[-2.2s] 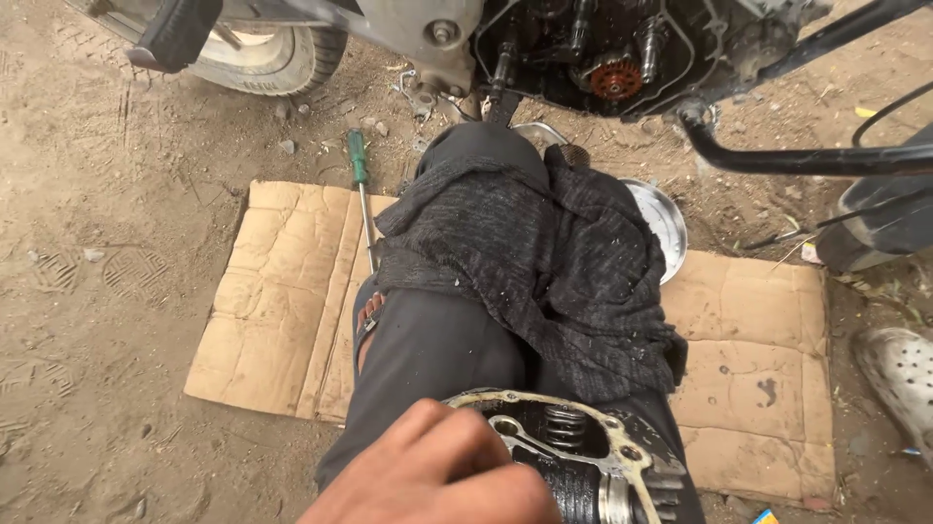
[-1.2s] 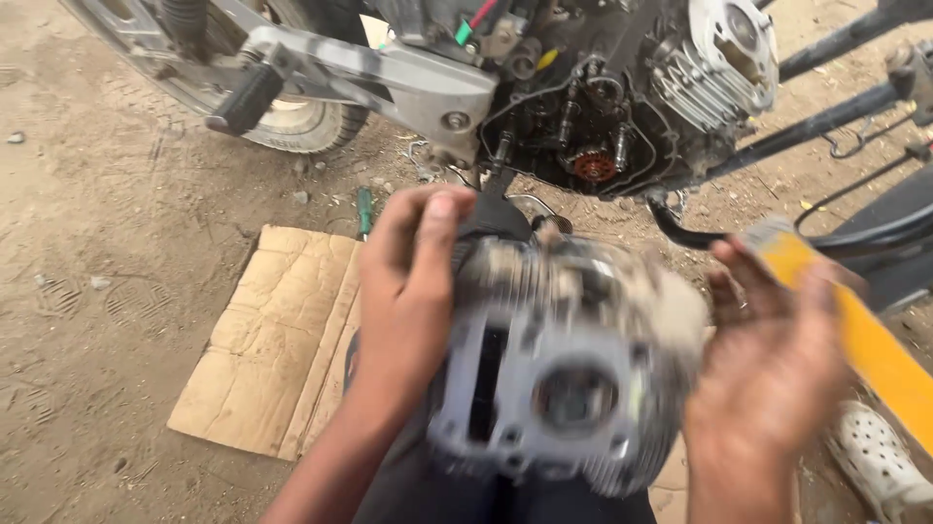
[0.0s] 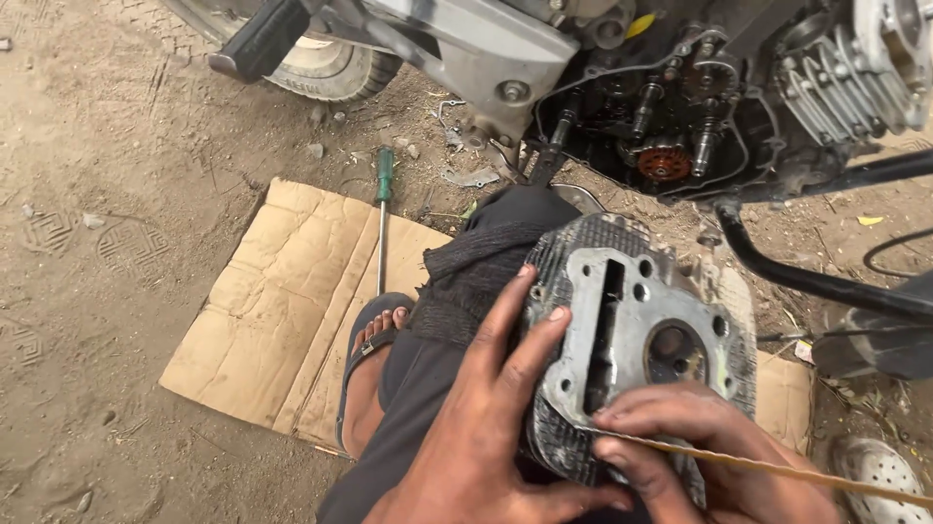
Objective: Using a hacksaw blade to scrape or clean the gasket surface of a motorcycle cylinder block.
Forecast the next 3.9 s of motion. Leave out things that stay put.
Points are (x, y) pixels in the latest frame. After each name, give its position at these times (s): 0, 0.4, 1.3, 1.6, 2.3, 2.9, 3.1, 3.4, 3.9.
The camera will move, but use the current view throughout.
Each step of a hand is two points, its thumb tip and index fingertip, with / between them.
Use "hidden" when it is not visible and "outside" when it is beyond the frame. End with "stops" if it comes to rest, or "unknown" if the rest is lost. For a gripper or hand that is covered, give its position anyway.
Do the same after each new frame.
yellow hacksaw blade: (765, 467) (709, 457) (751, 431) (748, 427) (740, 431) (745, 461) (744, 434) (741, 446) (750, 451)
left hand: (615, 501)/(558, 307) (605, 506)/(552, 310) (613, 502)/(561, 307) (608, 494)/(560, 307) (590, 490)/(553, 310) stops
right hand: (614, 439)/(627, 421) (629, 432)/(634, 407) (601, 398)/(613, 379) (598, 385)/(607, 378) (594, 381)/(600, 380) (584, 390)/(590, 387) (592, 386)/(588, 381) (598, 394)/(587, 389) (592, 390)/(593, 387)

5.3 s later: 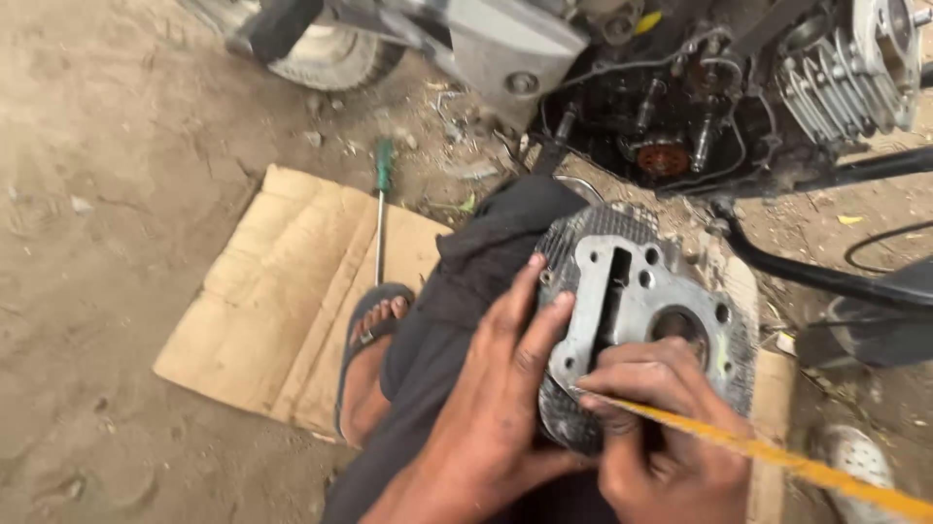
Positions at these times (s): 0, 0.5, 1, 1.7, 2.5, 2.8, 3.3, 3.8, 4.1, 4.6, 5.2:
yellow hacksaw blade: (765, 453) (777, 435) (783, 440) (788, 441) (778, 424) (779, 435) (779, 435) (788, 411) (787, 441) (788, 420) (754, 456)
right hand: (605, 381)/(601, 375) (601, 379)/(603, 377) (611, 387)/(606, 377) (604, 376)/(607, 376) (603, 374)/(604, 372) (601, 380)/(603, 376) (606, 380)/(606, 375) (608, 376)/(607, 376) (607, 387)/(607, 382) (628, 387)/(616, 384) (628, 392)/(607, 382)

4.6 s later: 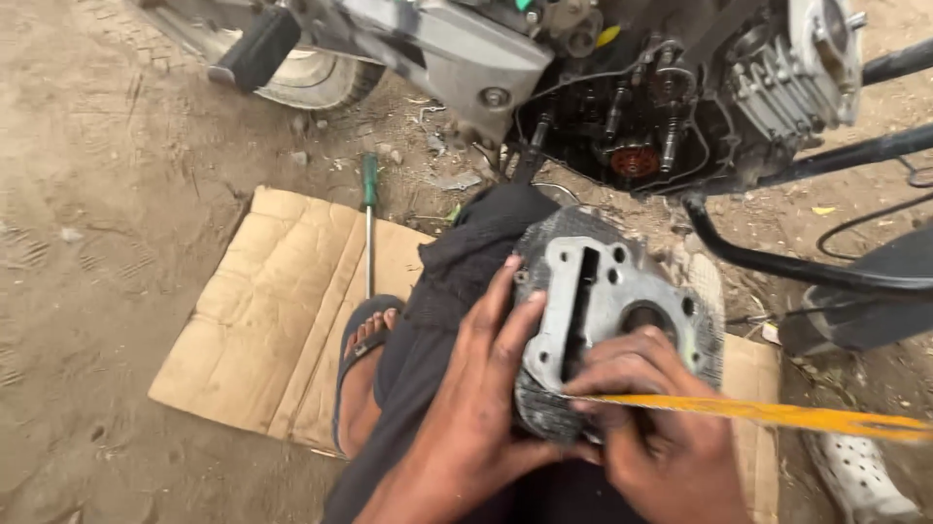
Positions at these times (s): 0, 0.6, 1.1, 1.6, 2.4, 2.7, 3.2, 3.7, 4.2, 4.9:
finned metal cylinder head: (618, 323) (618, 329) (619, 329) (620, 330) (625, 326) (624, 332) (621, 328) (624, 330) (625, 334) (614, 352)
yellow hacksaw blade: (751, 412) (723, 449) (701, 443) (705, 441) (746, 430) (750, 421) (750, 423) (747, 416) (755, 436) (855, 430)
left hand: (591, 464)/(540, 298) (594, 468)/(539, 298) (592, 465)/(540, 299) (590, 462)/(540, 303) (587, 465)/(541, 297) (590, 462)/(538, 296) (589, 466)/(538, 293) (589, 461)/(538, 293) (585, 464)/(540, 302) (568, 499)/(503, 294)
right hand: (601, 388)/(587, 386) (603, 393)/(580, 385) (604, 394)/(581, 386) (606, 398)/(579, 389) (590, 386)/(584, 380) (587, 383)/(581, 379) (587, 384)/(575, 379) (594, 383)/(571, 372) (579, 392)/(561, 380) (756, 407)/(736, 396)

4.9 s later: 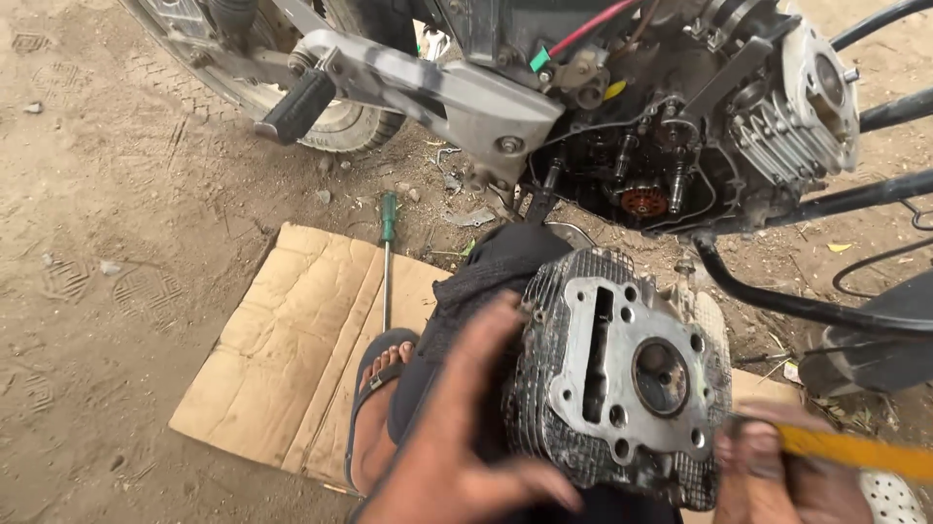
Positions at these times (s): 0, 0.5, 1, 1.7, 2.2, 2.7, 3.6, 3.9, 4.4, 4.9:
finned metal cylinder head: (621, 373) (628, 357) (644, 359) (645, 362) (664, 349) (635, 355) (613, 340) stops
yellow hacksaw blade: (853, 451) (864, 486) (859, 500) (867, 501) (848, 498) (870, 494) (762, 377) (755, 386) (755, 403) (754, 394)
black cloth rag: (469, 298) (474, 297) (564, 274) (522, 419) (561, 305) (490, 370) (458, 329) stops
left hand: (573, 499)/(516, 313) (418, 262)/(412, 262) (656, 349)/(639, 335) (549, 423)/(514, 423) (696, 380)/(684, 371) (529, 443)/(502, 432) (603, 468)/(545, 325) stops
right hand: (758, 428)/(739, 417) (715, 408)/(726, 402) (709, 408)/(716, 399) (711, 408)/(718, 401) (712, 403)/(723, 397) (688, 410)/(703, 399) (607, 385)/(612, 376) stops

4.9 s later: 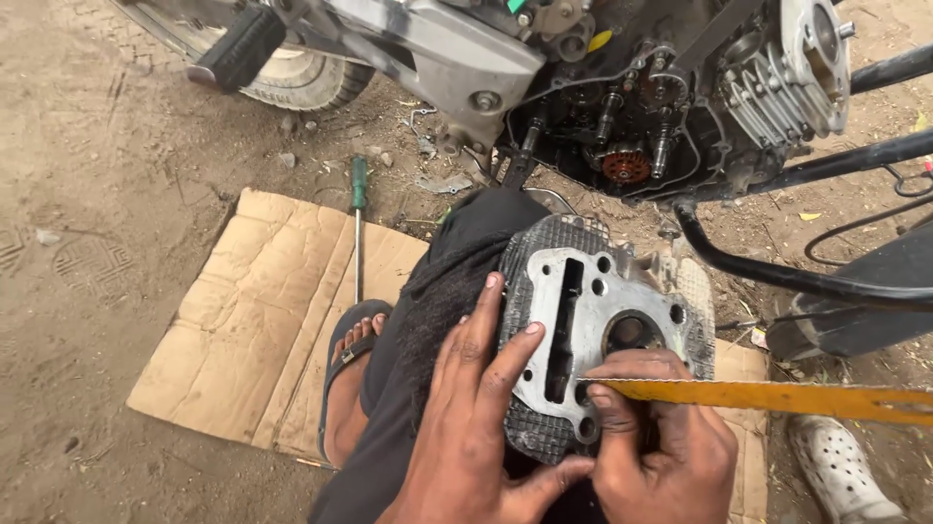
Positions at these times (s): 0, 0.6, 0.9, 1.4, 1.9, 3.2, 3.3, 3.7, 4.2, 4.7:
yellow hacksaw blade: (758, 394) (762, 392) (763, 395) (756, 382) (745, 393) (743, 421) (740, 429) (742, 425) (752, 434) (742, 435)
right hand: (594, 382)/(603, 374) (596, 378)/(600, 369) (599, 383)/(600, 370) (606, 383)/(608, 365) (597, 386)/(592, 375) (600, 393)/(586, 378) (599, 395)/(587, 381) (597, 391)/(587, 381) (607, 397)/(588, 384) (598, 397)/(585, 389)

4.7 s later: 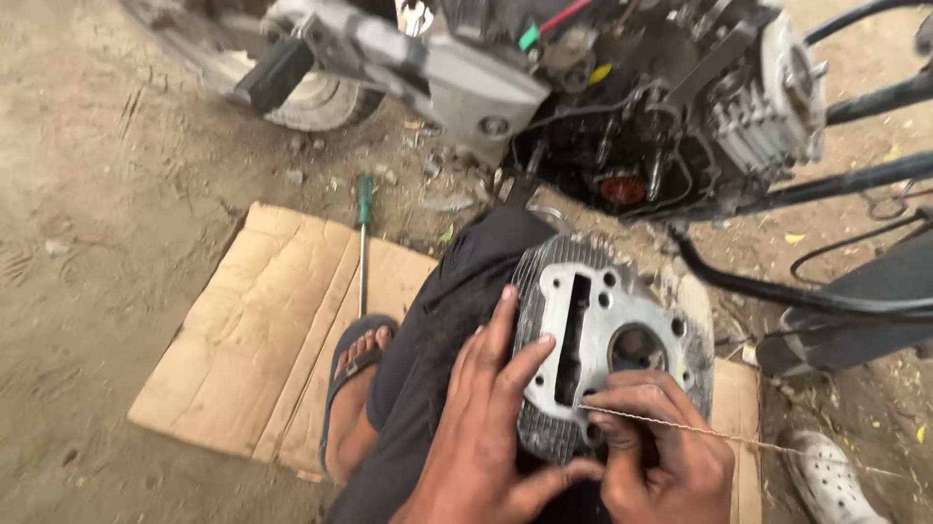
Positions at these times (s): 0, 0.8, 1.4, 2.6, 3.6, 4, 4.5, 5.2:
finned metal cylinder head: (611, 346) (609, 351) (613, 338) (610, 343) (645, 358) (648, 358) (648, 359) (652, 367)
yellow hacksaw blade: (741, 440) (736, 447) (727, 446) (774, 418) (893, 429) (886, 416) (890, 417) (897, 414)
black cloth rag: (452, 327) (452, 327) (452, 327) (452, 327) (452, 327) (452, 327) (495, 283) (760, 232)
left hand: (591, 471)/(540, 334) (590, 473)/(539, 334) (593, 467)/(543, 329) (599, 477)/(547, 337) (216, 175)/(267, 227) (457, 240)/(414, 236) (434, 287)/(430, 291) (763, 281)/(709, 264)
right hand: (606, 404)/(594, 397) (611, 410)/(594, 396) (613, 410)/(596, 396) (632, 391)/(635, 373) (729, 390)/(723, 374) (723, 390)/(714, 374) (725, 390)/(720, 371) (735, 384)/(730, 365)

